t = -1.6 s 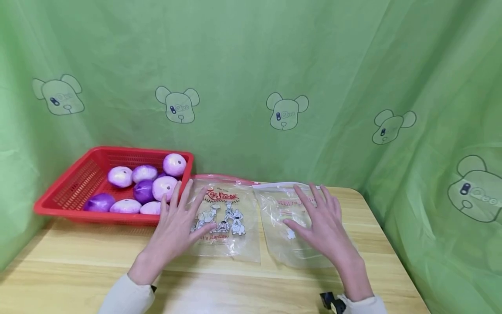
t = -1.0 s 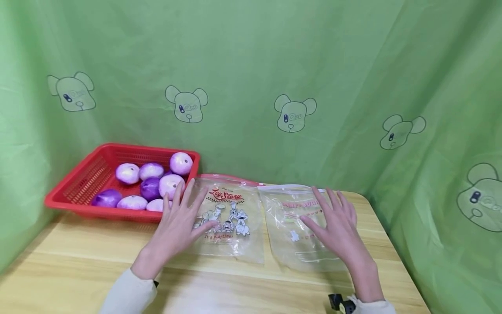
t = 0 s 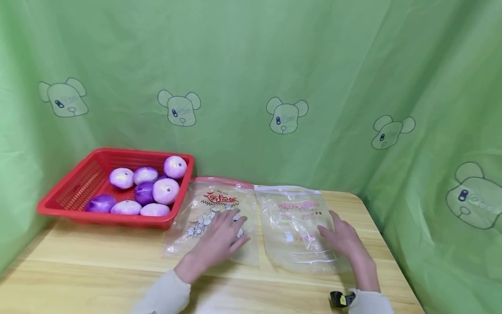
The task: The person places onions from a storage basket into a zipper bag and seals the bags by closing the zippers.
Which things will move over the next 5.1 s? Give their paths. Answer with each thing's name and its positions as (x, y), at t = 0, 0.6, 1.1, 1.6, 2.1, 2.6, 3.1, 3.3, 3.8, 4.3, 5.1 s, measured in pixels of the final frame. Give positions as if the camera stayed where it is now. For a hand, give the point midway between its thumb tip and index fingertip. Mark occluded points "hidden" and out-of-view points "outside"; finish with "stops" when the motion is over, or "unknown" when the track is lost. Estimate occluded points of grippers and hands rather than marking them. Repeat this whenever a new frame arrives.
clear bag with white zipper: (298, 227) (302, 227) (311, 228) (311, 221) (316, 212) (293, 200) (239, 208) (240, 210) (255, 225) (258, 224) (255, 202)
left hand: (260, 226) (298, 257) (292, 256) (273, 242) (274, 236) (272, 211) (242, 185) (238, 189) (255, 203) (257, 210) (249, 201)
right hand: (336, 217) (344, 221) (359, 215) (356, 213) (367, 188) (333, 190) (268, 227) (257, 242) (252, 202) (253, 202) (279, 198)

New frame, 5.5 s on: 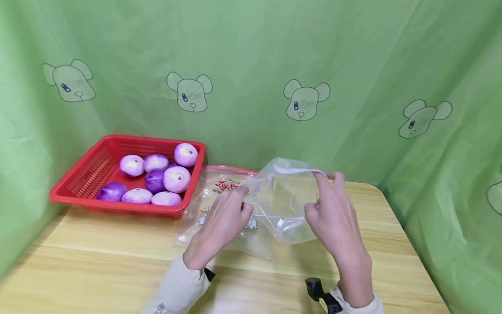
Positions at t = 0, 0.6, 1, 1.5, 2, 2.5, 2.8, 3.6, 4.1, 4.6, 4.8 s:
clear bag with white zipper: (284, 201) (281, 211) (282, 211) (281, 215) (284, 212) (282, 208) stops
left hand: (260, 197) (258, 214) (252, 213) (252, 215) (263, 201) (252, 185) (231, 183) (192, 174) stops
right hand: (323, 186) (315, 192) (313, 196) (293, 207) (303, 196) (305, 193) (304, 193) (303, 192) (301, 194) stops

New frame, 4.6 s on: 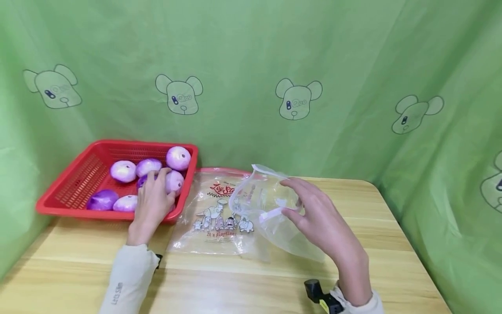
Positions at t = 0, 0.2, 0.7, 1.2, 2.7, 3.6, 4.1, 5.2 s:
clear bag with white zipper: (275, 210) (276, 211) (277, 210) (276, 210) (274, 209) (275, 203) stops
peeled purple onion: (171, 182) (171, 182) (171, 178) (178, 170) (245, 198) (263, 193) (291, 202) (292, 202)
left hand: (186, 179) (185, 178) (184, 173) (189, 166) (258, 195) (258, 195) (246, 190) (186, 182)
right hand: (293, 196) (293, 196) (294, 195) (292, 194) (287, 195) (291, 191) (298, 187) (300, 187)

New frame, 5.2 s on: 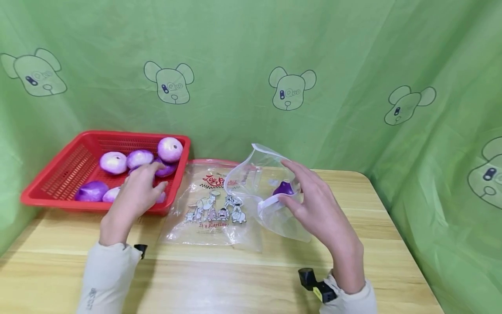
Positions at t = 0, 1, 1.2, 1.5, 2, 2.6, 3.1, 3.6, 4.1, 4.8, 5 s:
clear bag with white zipper: (270, 192) (268, 194) (269, 194) (269, 194) (270, 194) (270, 194) (271, 194) (268, 195) (261, 198) stops
peeled purple onion: (284, 194) (283, 196) (284, 196) (283, 195) (284, 195) (284, 195) (286, 195) (282, 195) (273, 197) stops
peeled purple onion: (157, 198) (152, 197) (151, 195) (155, 192) (160, 174) (162, 160) (165, 158) (189, 164) (209, 175) (241, 189) (249, 197)
left hand: (178, 174) (172, 196) (174, 194) (176, 184) (177, 171) (178, 159) (180, 160) (202, 171) (221, 184) (249, 194) (250, 191)
right hand: (293, 178) (291, 180) (291, 180) (291, 180) (292, 179) (291, 179) (293, 179) (290, 180) (279, 184) stops

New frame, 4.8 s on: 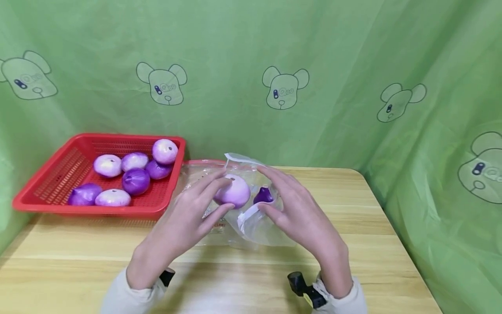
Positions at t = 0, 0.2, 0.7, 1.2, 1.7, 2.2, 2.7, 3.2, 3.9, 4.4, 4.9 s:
clear bag with white zipper: (255, 200) (254, 200) (255, 195) (257, 192) (257, 192) (260, 191) (263, 190) stops
peeled purple onion: (264, 198) (265, 198) (273, 192) (274, 185) (274, 183) (278, 181) (283, 179) stops
peeled purple onion: (232, 192) (241, 198) (258, 191) (259, 189) (268, 201) (273, 199) (278, 198) stops
peeled purple onion: (165, 151) (165, 151) (165, 151) (165, 151) (165, 151) (165, 151) (165, 151) (165, 151) (168, 152) (166, 156) (165, 165)
left hand: (244, 194) (245, 191) (240, 209) (246, 213) (248, 212) (233, 189) (205, 171) (188, 157) (183, 154) (182, 155) (180, 162)
right hand: (271, 186) (272, 185) (279, 179) (287, 178) (291, 178) unknown

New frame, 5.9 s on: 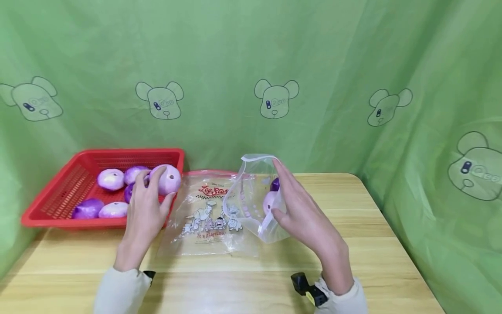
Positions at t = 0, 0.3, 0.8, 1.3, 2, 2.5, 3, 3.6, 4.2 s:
peeled purple onion: (276, 187) (275, 187) (274, 187) (265, 189) (264, 188) (263, 187) (264, 187) (267, 187) (271, 187)
peeled purple onion: (273, 205) (272, 205) (271, 205) (263, 207) (263, 205) (263, 204) (263, 204) hidden hidden
peeled purple onion: (166, 180) (176, 179) (192, 182) (220, 196) (241, 212) (244, 211) (243, 210) (247, 210) (250, 209)
left hand: (182, 180) (193, 180) (208, 184) (236, 200) (256, 214) (256, 214) (256, 227) (253, 227) (204, 194)

